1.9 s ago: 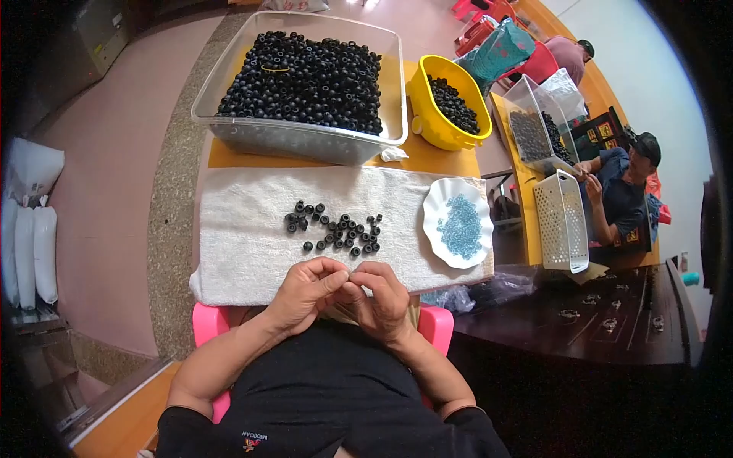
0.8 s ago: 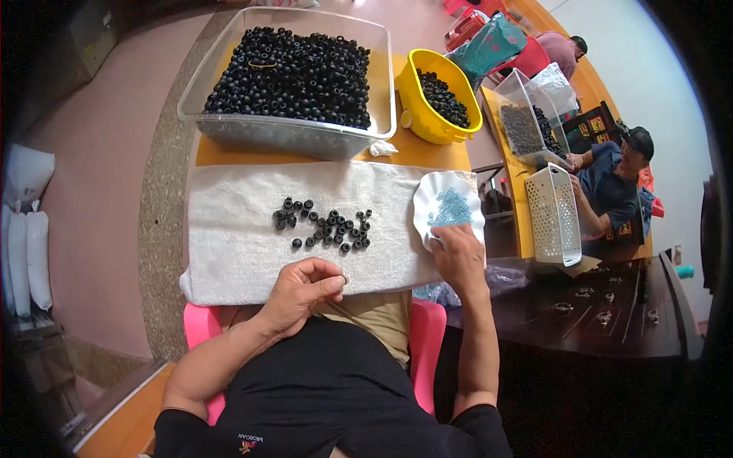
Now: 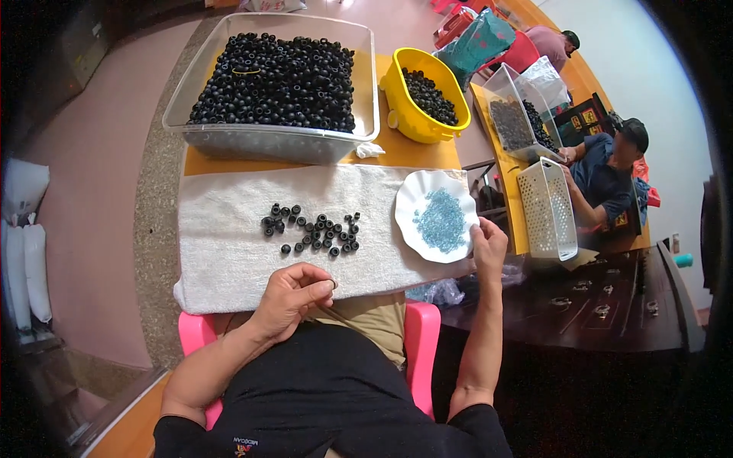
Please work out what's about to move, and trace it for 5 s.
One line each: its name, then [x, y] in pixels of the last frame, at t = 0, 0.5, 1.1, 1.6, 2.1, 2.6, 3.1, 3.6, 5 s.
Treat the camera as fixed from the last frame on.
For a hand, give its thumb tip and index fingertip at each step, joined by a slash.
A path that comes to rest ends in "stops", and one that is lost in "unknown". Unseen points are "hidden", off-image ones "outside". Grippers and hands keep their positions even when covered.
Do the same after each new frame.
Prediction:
white scalloped dish of blue beads: [436, 216] [433, 217] [422, 219] [425, 222] stops
right hand: [475, 227]/[474, 221] [459, 231]/[466, 222] [459, 226]/[460, 219] [461, 228]/[461, 219] [466, 227]/[466, 217] [463, 228]/[465, 221] [422, 206]/[421, 195] [414, 207]/[411, 199] [431, 217]/[433, 210]

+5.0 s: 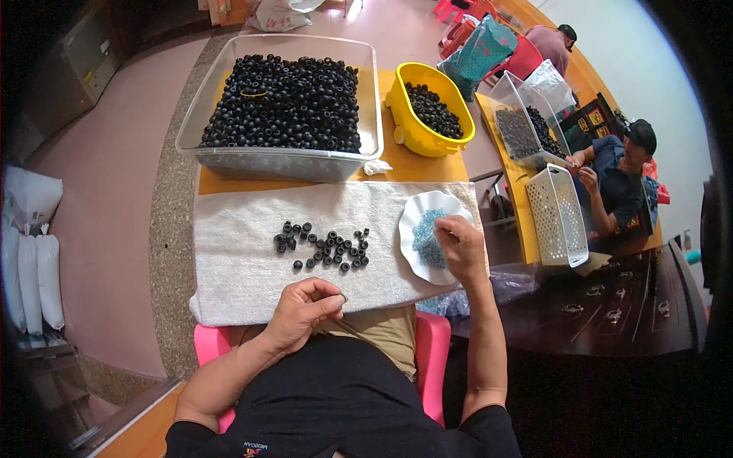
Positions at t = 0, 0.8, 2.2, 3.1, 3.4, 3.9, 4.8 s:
small metal ring: [344, 298] [372, 296] [409, 278] [394, 277] [393, 279] [388, 286] [378, 298]
left hand: [337, 301]/[337, 295] [363, 298]/[368, 299] [407, 281]/[405, 283] [392, 276]/[393, 280] [386, 278]/[391, 282] [379, 288]/[384, 286] [372, 295]/[374, 293]
right hand: [439, 231]/[440, 223] [405, 278]/[408, 273] [412, 283]/[415, 278] [410, 276]/[412, 263] [394, 286]/[394, 277] [393, 289]/[394, 284] [382, 301]/[379, 295]

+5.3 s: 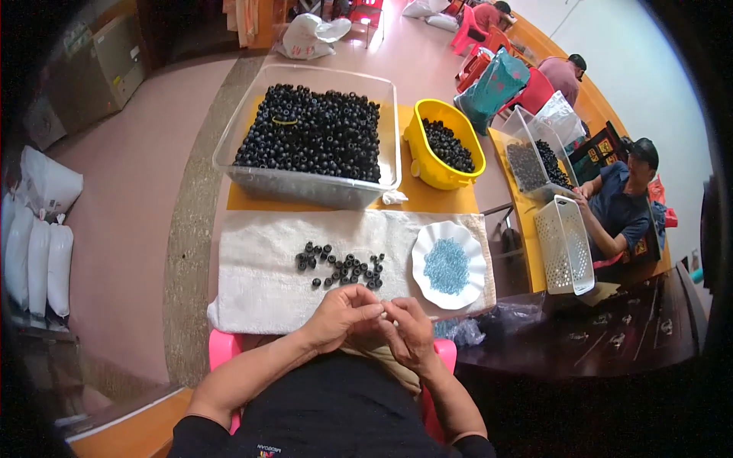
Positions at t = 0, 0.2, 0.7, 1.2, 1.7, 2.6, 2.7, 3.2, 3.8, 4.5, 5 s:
black bead: hidden hidden hidden hidden hidden [389, 268] [389, 278] [384, 295] stops
right hand: [384, 319]/[385, 303] [382, 317]/[385, 300] [405, 288]/[404, 280] [395, 261]/[394, 256] [390, 261]/[387, 257] [394, 272]/[393, 268] [393, 281]/[392, 276] [388, 301]/[384, 297] [383, 301]/[382, 294] [382, 306]/[386, 282] [379, 305]/[385, 281]

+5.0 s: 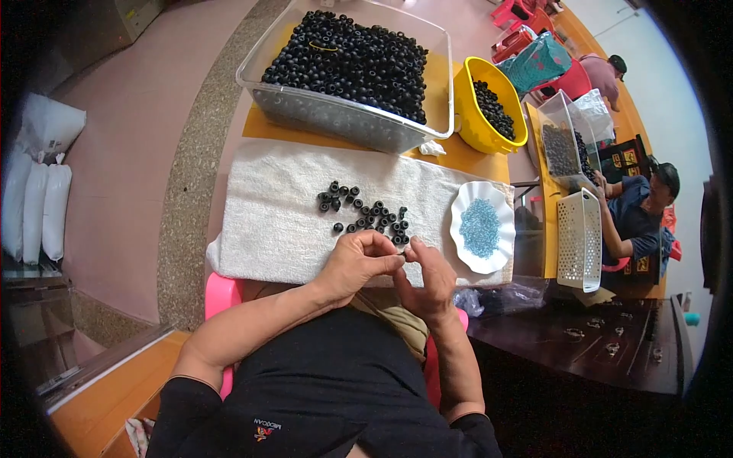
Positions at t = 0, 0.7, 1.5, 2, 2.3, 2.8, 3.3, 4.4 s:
black bead: hidden hidden hidden hidden hidden hidden [409, 212] [414, 232]
right hand: [401, 264]/[415, 238] [412, 256]/[437, 233] [410, 257]/[430, 238] [493, 181]/[498, 168] [513, 135]/[518, 122] [416, 216]/[409, 204] [416, 217]/[411, 210] [415, 241]/[417, 230]

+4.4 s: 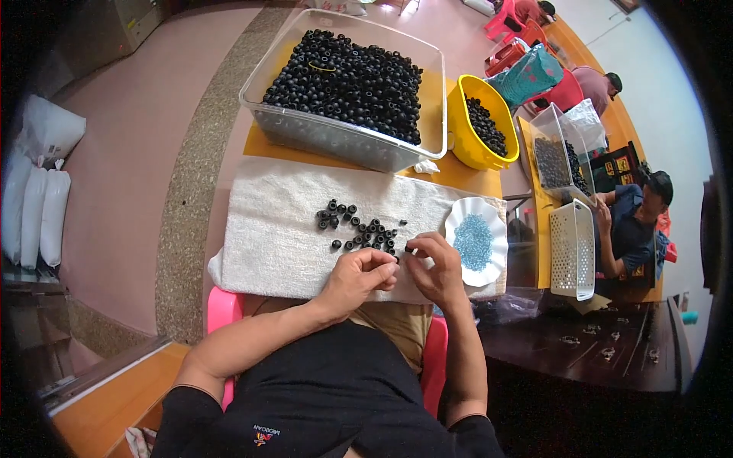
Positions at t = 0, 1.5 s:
right hand: [410, 257]/[412, 246] [395, 284]/[403, 268]

